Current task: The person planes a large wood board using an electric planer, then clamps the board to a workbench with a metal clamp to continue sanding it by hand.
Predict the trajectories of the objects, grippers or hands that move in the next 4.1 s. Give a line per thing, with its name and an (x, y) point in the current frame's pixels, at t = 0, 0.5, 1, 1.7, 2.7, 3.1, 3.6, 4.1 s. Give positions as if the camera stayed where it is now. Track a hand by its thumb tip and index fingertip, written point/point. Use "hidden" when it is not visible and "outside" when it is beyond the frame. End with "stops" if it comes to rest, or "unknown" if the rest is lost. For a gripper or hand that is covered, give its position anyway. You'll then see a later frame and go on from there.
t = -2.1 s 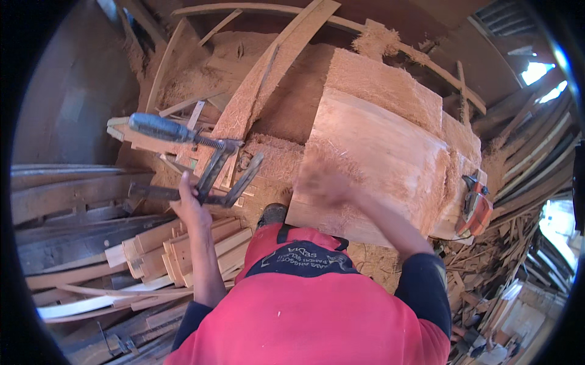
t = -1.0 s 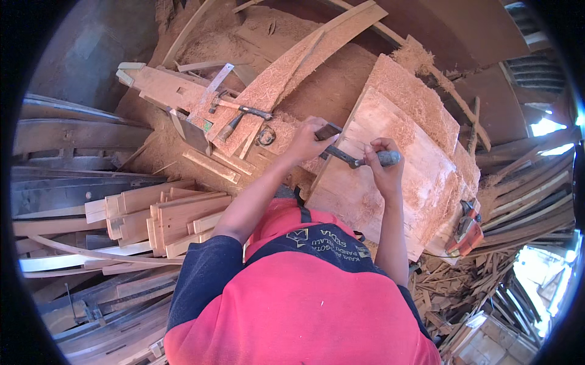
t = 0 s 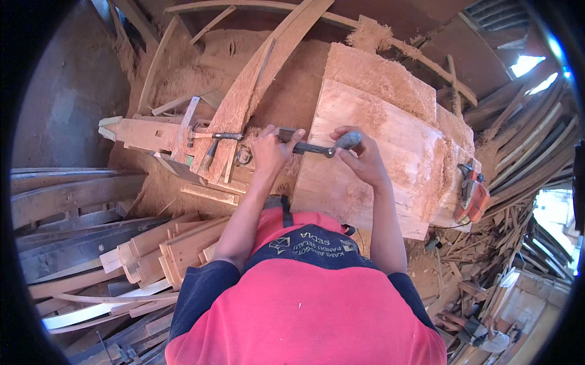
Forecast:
metal F-clamp with blue-gray handle: (314, 148) (315, 147) (316, 147) (317, 147) (304, 143) (312, 141) stops
left hand: (302, 133)/(285, 136) (302, 129)/(285, 134) (302, 128)/(285, 132) (302, 127)/(281, 133) (361, 147)/(346, 129) (356, 143)/(346, 140) (308, 121)/(301, 127) (306, 122)/(300, 133)
right hand: (335, 149)/(338, 133) (337, 145)/(347, 126) (342, 146)/(349, 124) (339, 143)/(348, 125) (379, 158)/(391, 147) (429, 197)/(431, 195) (477, 205)/(486, 208) (471, 196)/(473, 193)

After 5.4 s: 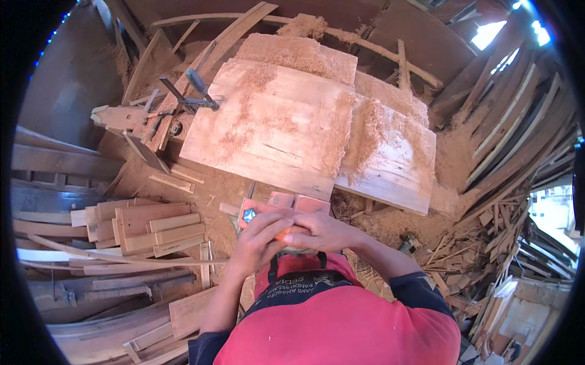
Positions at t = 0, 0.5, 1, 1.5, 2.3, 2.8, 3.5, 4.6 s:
orange electric planer: (279, 222) (340, 215) (348, 207) (302, 193) (172, 160) (294, 195) (284, 190) (259, 187)
left hand: (290, 243)/(292, 222) (308, 230)/(279, 222) (325, 215)/(296, 216) (279, 201)/(255, 201) (154, 172)/(152, 173) (268, 199)/(253, 196) (261, 199)/(239, 196) (233, 193)/(217, 191)
right hand: (293, 239)/(285, 226) (360, 234)/(361, 224) (371, 220)/(370, 212) (322, 206)/(317, 196) (167, 168)/(175, 159) (309, 209)/(308, 192) (296, 203)/(299, 193) (270, 199)/(267, 180)

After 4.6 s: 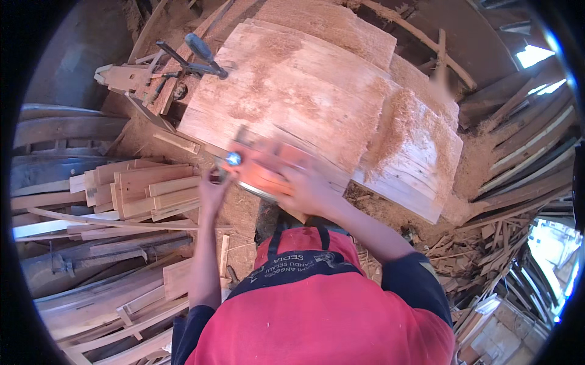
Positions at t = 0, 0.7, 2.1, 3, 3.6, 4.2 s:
orange electric planer: (265, 171) (300, 187) (357, 211) (194, 143) (240, 160) (346, 204)
left hand: (235, 175)/(218, 169) (273, 191)/(251, 185) (332, 219)/(301, 208) (178, 148)/(170, 154) (215, 164)/(201, 164) (320, 211)/(290, 201)
right hand: (276, 193)/(275, 171) (318, 212)/(321, 193) (377, 236)/(380, 217) (196, 154)/(198, 137) (249, 180)/(252, 161) (369, 228)/(366, 210)

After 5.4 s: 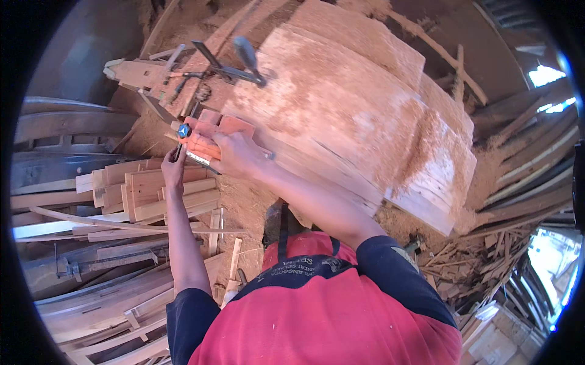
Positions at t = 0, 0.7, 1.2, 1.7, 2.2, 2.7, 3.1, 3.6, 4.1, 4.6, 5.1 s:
orange electric planer: (208, 141) (384, 224) (282, 175) (203, 141) (378, 222) (335, 200) (236, 154) (263, 165) (382, 223) (276, 169) (221, 148)
left hand: (184, 146)/(181, 146) (359, 230)/(329, 221) (256, 177)/(237, 175) (181, 145)/(179, 145) (352, 226)/(326, 217) (308, 203)/(285, 199) (212, 156)/(202, 160) (235, 167)/(219, 167) (358, 228)/(327, 219) (249, 171)/(230, 173) (196, 153)/(190, 151)
right hand: (217, 159)/(223, 144) (400, 249)/(402, 232) (298, 198)/(302, 181) (212, 157)/(218, 144) (395, 246)/(398, 228) (353, 227)/(357, 209) (245, 170)/(246, 152) (277, 190)/(280, 168) (400, 245)/(400, 227) (289, 191)/(288, 172) (234, 168)/(240, 155)

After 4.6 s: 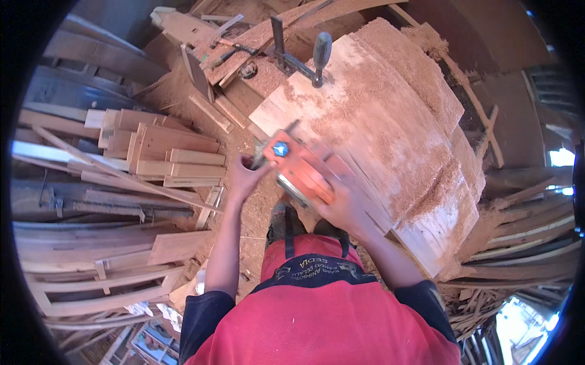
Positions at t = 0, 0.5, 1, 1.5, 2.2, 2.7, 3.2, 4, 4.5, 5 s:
orange electric planer: (303, 171) (252, 133) (390, 255) (316, 186) (293, 164) (386, 249) (309, 181) (371, 236) (368, 235) (275, 153)
left hand: (273, 165)/(251, 161) (222, 131)/(215, 126) (366, 254)/(342, 238) (287, 180)/(266, 171) (262, 157)/(247, 148) (363, 250)/(336, 232) (279, 176)/(251, 160) (331, 223)/(311, 209) (339, 231)/(317, 215) (246, 148)/(226, 139)
right hand: (313, 196)/(318, 178) (264, 158)/(273, 147) (396, 280)/(404, 264) (331, 214)/(337, 197) (307, 194)/(311, 173) (395, 276)/(401, 257) (320, 209)/(328, 196) (370, 257)/(377, 233) (379, 262)/(385, 249) (286, 175)/(294, 161)

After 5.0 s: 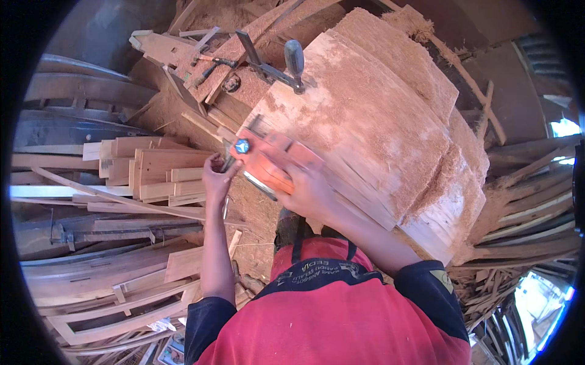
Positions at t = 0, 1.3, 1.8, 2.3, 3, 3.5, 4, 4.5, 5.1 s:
orange electric planer: (268, 165) (343, 217) (242, 147) (292, 177) (357, 229) (284, 174) (275, 165) (364, 222) (243, 135)
left hand: (239, 163)/(220, 155) (316, 215)/(291, 200) (216, 144)/(207, 140) (254, 174)/(244, 165) (330, 226)/(306, 211) (258, 172)/(239, 161) (248, 160)/(233, 155) (341, 224)/(308, 207) (215, 132)/(209, 128)
right hand: (279, 188)/(286, 173) (358, 246)/(364, 230) (249, 168)/(256, 154) (309, 212)/(313, 192) (373, 255)/(379, 242) (296, 200)/(303, 188) (290, 196)/(288, 172) (389, 248)/(390, 238) (250, 151)/(252, 137)

